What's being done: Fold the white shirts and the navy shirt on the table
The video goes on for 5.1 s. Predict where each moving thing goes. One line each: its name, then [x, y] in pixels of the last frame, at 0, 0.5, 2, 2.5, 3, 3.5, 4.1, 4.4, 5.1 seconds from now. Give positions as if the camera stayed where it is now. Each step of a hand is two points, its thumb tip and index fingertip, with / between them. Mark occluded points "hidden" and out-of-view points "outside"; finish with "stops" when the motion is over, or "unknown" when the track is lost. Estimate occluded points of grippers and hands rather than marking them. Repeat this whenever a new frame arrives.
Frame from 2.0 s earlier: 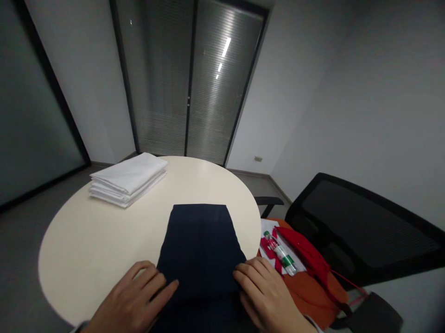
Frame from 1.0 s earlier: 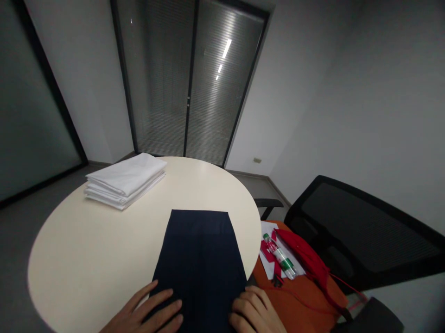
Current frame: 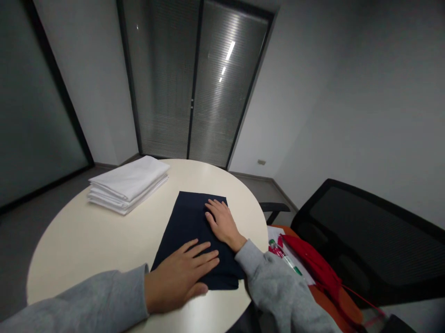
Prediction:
navy shirt: [199, 236] [201, 235] [198, 241] [194, 239] [196, 240] [197, 243] [194, 245] [197, 246] [200, 226]
left hand: [206, 286]/[223, 263] [209, 290]/[225, 262] [185, 239]/[199, 228] [172, 204]/[175, 217] [177, 227]/[181, 211] [195, 256]/[202, 221] [196, 229]/[200, 212] [196, 236]/[200, 218] [196, 217]/[197, 201]
right hand: [207, 213]/[205, 205] [207, 198]/[209, 193] [215, 256]/[208, 251] [226, 264]/[206, 237] [214, 230]/[212, 217] [198, 235]/[198, 217] [199, 234]/[202, 215] [202, 238]/[204, 218] [205, 210]/[206, 196]

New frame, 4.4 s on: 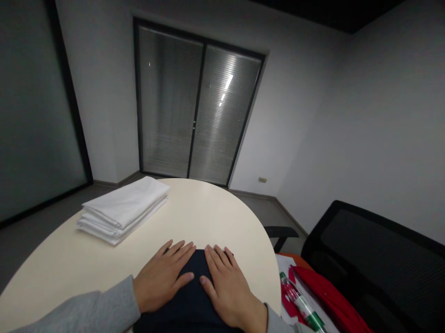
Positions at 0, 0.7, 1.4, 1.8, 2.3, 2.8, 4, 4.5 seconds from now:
navy shirt: [195, 291] [198, 262] [195, 258] [196, 257] [193, 269] [191, 278] [204, 249] [205, 254]
left hand: [194, 277]/[199, 251] [194, 251]/[196, 229] [198, 286]/[203, 246] [192, 277]/[198, 264] [211, 266]/[214, 244] [183, 258]/[185, 245] [199, 283]/[207, 255] [199, 246]/[202, 229]
right hand: [201, 280]/[203, 251] [204, 241]/[205, 224] [197, 253]/[197, 235] [202, 287]/[202, 249] [208, 284]/[202, 267] [210, 265]/[212, 257] [206, 259]/[206, 238] [201, 276]/[208, 246]

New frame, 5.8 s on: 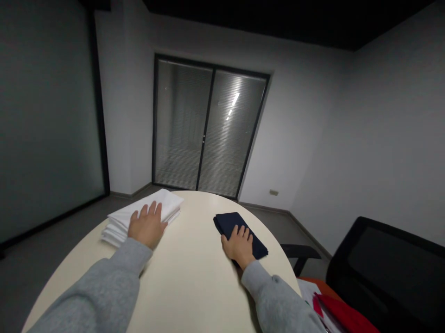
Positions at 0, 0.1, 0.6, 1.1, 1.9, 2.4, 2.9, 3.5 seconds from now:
navy shirt: [240, 233] [243, 229] [251, 227] stops
white long-sleeved shirt: [146, 211] [146, 209] [147, 199] [199, 229] [214, 251] [208, 262] [206, 257] [207, 253]
left hand: [164, 220]/[162, 204] [160, 219]/[159, 206] [154, 198]/[151, 201] [197, 207]/[192, 212] [203, 205]/[208, 202] [207, 244]/[214, 233] [208, 202]/[211, 204] [222, 239]/[223, 232]
right hand: [225, 237]/[238, 226] [227, 230]/[240, 221] [235, 223]/[245, 213] [228, 223]/[222, 218] [239, 261]/[237, 254] [247, 301]/[238, 272] [208, 287]/[207, 260] [209, 287]/[208, 261]

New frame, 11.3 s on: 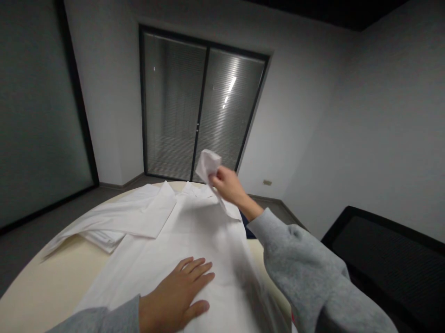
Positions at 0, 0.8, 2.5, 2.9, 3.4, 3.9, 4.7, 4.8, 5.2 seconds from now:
white long-sleeved shirt: [184, 252] [185, 261] [186, 251] [183, 249] [183, 247] [176, 249] [186, 252] stops
left hand: [202, 307]/[218, 278] [180, 267]/[185, 255] [200, 321]/[219, 304] [199, 315]/[219, 305] [199, 316]/[217, 305] unknown
right hand: [210, 179]/[210, 178] [198, 254]/[193, 240] [264, 161]/[268, 162] [202, 239]/[192, 218] [239, 225]/[234, 216] [189, 206]/[185, 204] [227, 229]/[217, 214] [229, 220]/[224, 210] [243, 210]/[245, 209]

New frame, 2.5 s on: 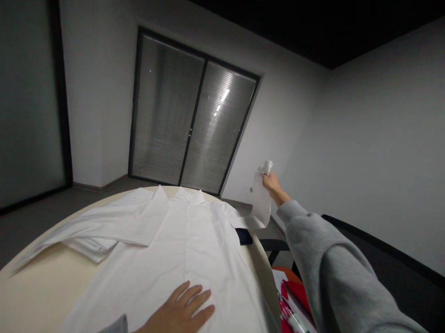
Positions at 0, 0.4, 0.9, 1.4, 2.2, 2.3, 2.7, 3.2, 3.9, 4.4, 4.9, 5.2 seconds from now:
white long-sleeved shirt: [182, 259] [180, 257] [177, 255] [176, 256] [182, 260] [183, 261] [183, 263] [183, 268] [181, 271] [179, 269] [181, 272] [183, 269]
right hand: [257, 173]/[260, 173] [199, 246]/[189, 225] [232, 232]/[227, 224] [189, 213]/[185, 211] [221, 236]/[212, 221] [223, 227]/[218, 217] [235, 218]/[237, 216] [237, 227]/[234, 223] stops

